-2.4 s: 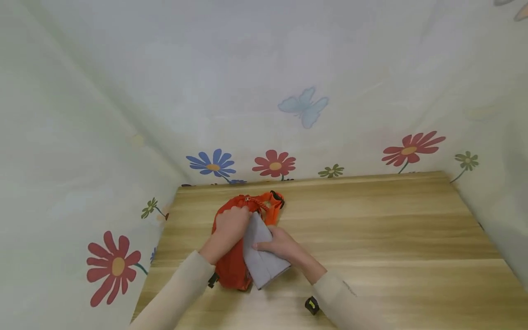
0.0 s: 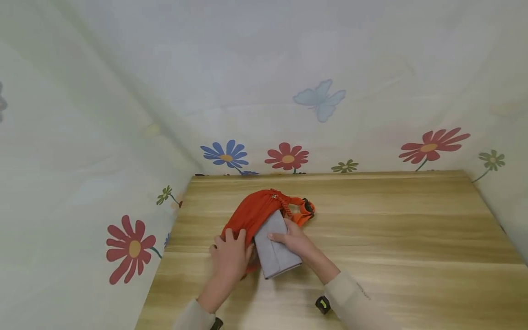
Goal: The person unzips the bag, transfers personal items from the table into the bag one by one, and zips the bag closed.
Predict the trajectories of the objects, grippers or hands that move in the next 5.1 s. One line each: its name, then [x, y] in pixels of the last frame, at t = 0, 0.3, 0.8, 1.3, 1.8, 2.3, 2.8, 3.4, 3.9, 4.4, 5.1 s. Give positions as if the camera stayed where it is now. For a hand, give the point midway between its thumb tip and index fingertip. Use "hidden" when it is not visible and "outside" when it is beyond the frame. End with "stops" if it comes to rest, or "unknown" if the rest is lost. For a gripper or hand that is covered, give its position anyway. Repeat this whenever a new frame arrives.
orange waist bag: [252, 223] [258, 220] [261, 220] [279, 238] [282, 239] [272, 211] [275, 209] [271, 209] [271, 211] [265, 208] [262, 205]
light gray wallet: [276, 245] [271, 251] [281, 248] [295, 283] [301, 279] [292, 225] [303, 225] [293, 219] [294, 220] [287, 215] [282, 210]
dark brown wallet: hidden hidden hidden [262, 263] [269, 267] [275, 246] [280, 227] hidden hidden hidden hidden
left hand: [240, 238] [234, 236] [246, 239] [241, 244] [248, 248] [265, 244] [263, 234] [269, 236] [269, 236] [261, 234] [260, 233]
right hand: [266, 226] [267, 232] [274, 229] [289, 256] [297, 255] [288, 211] [302, 230] [294, 221] [289, 228] [284, 221] [277, 218]

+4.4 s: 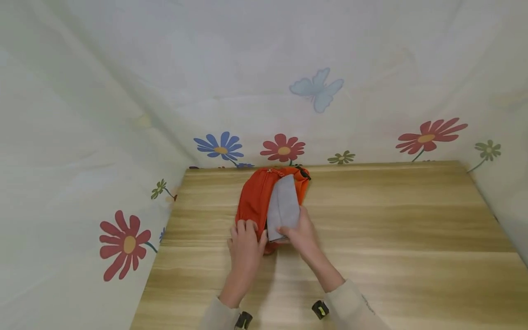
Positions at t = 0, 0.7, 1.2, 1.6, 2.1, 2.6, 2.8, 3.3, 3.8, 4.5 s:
orange waist bag: [262, 202] [258, 199] [255, 198] [253, 197] [243, 199] [243, 203] [247, 205] [244, 205] [242, 203] [239, 202]
light gray wallet: [283, 209] [278, 204] [274, 200] [272, 199] [265, 197] [276, 205] [294, 210] [294, 223] [275, 221] [265, 215]
dark brown wallet: hidden hidden hidden hidden hidden [256, 216] [259, 209] [258, 202] [254, 200] [253, 203]
left hand: [257, 228] [256, 227] [254, 225] [251, 222] [252, 227] [243, 230] [243, 227] [247, 214] [242, 213] [240, 220]
right hand: [280, 215] [273, 211] [272, 207] [263, 217] [262, 220] [280, 213] [297, 219] [293, 218] [275, 217] [264, 213]

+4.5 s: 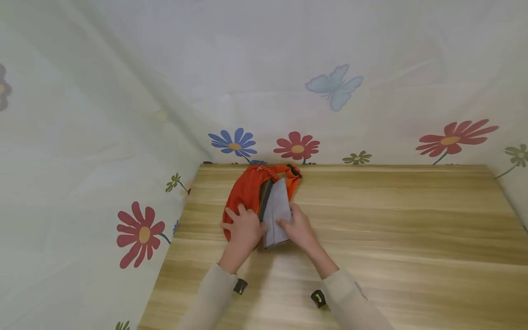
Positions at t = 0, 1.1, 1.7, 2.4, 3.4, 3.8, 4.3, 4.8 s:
orange waist bag: [251, 199] [247, 199] [236, 200] [239, 199] [235, 198] [229, 195] [234, 198] [240, 198]
light gray wallet: [276, 214] hidden [256, 198] [260, 200] [254, 198] [248, 192] [251, 196] [259, 198]
dark brown wallet: [264, 201] [256, 201] [242, 198] [247, 200] [241, 198] [233, 194] [240, 199] [247, 201]
left hand: [251, 217] [243, 217] [235, 221] [235, 216] [232, 216] [231, 215] [235, 217] [242, 220]

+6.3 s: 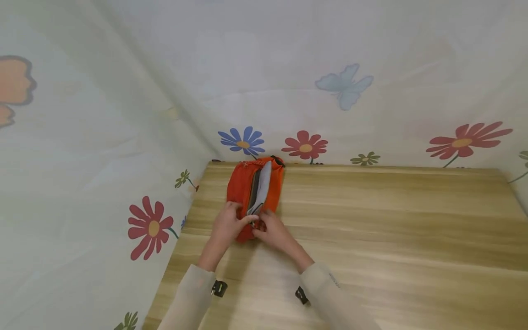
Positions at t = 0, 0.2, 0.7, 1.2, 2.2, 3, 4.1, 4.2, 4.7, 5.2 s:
light gray wallet: [262, 190] [268, 192] [276, 192] [273, 193] [268, 193] [256, 185] [251, 186] [252, 188] [254, 188] [267, 191]
dark brown wallet: [253, 192] [259, 193] [262, 195] [264, 201] [254, 194] [243, 191] [245, 190] [245, 191] [248, 192] [258, 193]

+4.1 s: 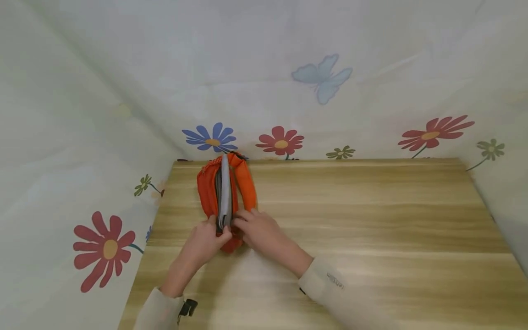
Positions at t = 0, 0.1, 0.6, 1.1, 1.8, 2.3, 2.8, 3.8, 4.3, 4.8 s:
orange waist bag: [219, 198] [221, 199] [223, 201] [231, 202] [235, 201] [237, 199] [238, 201] [244, 201] stops
light gray wallet: [225, 191] [226, 192] [228, 192] [243, 195] [246, 193] [252, 190] [260, 193] [270, 211] [266, 220] [264, 214]
dark brown wallet: [218, 195] [218, 196] [221, 197] [233, 198] [236, 198] [240, 196] [247, 198] [257, 207] stops
left hand: [219, 230] [219, 229] [220, 228] [225, 227] [227, 230] [235, 227] [238, 228] [242, 223] [236, 225] [240, 233]
right hand: [233, 228] [232, 230] [230, 232] [231, 234] [234, 236] [241, 232] [260, 206] [259, 216] [251, 228] [250, 221]

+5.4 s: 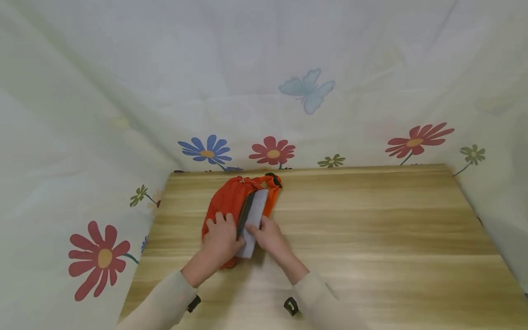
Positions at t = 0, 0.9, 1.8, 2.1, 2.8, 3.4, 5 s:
orange waist bag: [232, 212] [231, 218] [228, 223] [231, 224] [228, 228] [229, 233] [235, 228]
light gray wallet: [252, 223] [246, 228] [238, 215] [244, 217] [241, 225] [238, 228] [245, 231]
dark brown wallet: [243, 217] [237, 225] [228, 220] [233, 221] [230, 227] [227, 233] [236, 228]
left hand: [233, 226] [233, 225] [224, 204] [229, 206] [231, 204] [231, 198] [224, 238]
right hand: [245, 222] [240, 228] [237, 217] [240, 210] [242, 207] [238, 212] [245, 216]

